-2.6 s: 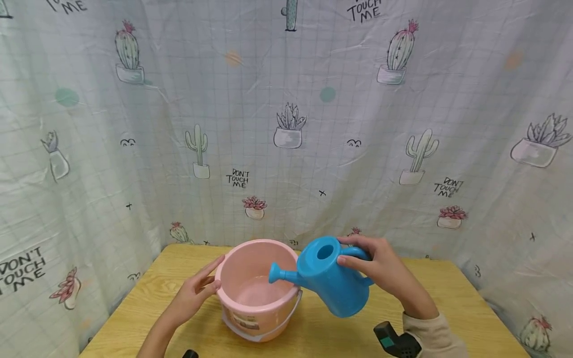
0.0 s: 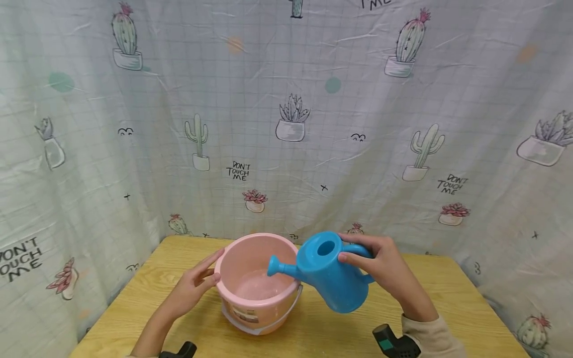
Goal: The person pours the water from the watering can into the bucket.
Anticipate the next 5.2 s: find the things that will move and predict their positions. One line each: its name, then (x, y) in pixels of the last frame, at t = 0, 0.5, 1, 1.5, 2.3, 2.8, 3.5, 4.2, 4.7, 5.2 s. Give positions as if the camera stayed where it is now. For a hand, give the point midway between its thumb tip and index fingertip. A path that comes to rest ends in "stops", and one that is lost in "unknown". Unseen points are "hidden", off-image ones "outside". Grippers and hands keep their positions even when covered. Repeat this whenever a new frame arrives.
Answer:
right hand: (338, 246) (337, 245) (337, 245) (334, 243) (329, 241) stops

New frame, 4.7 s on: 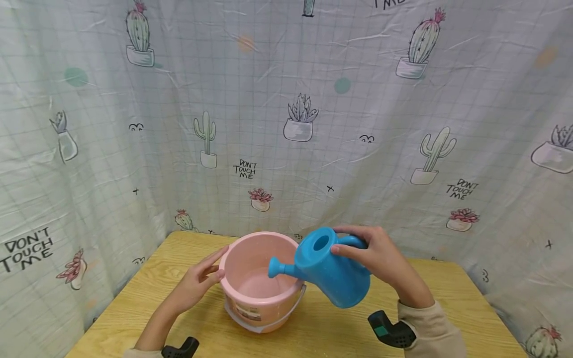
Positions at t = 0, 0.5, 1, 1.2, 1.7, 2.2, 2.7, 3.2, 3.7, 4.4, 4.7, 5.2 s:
blue watering can: (332, 267) (332, 268) (331, 270) (331, 269) (331, 268) (330, 267) (329, 267) (328, 266) (328, 265) (339, 281) (340, 287) (352, 292)

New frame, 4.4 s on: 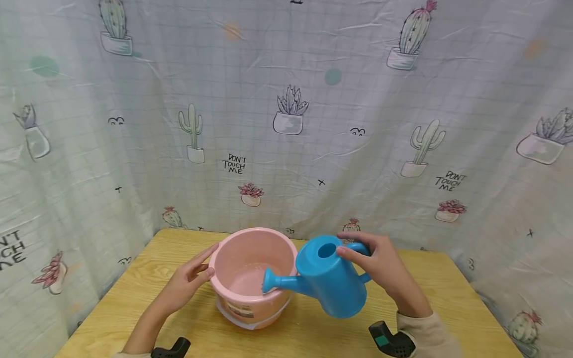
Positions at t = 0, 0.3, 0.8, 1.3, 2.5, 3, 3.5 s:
blue watering can: (331, 276) (332, 282) (344, 287) (353, 292) (355, 290) (349, 290) hidden
right hand: (337, 242) (345, 252) (365, 261) (372, 263) (378, 272) (371, 272) unknown

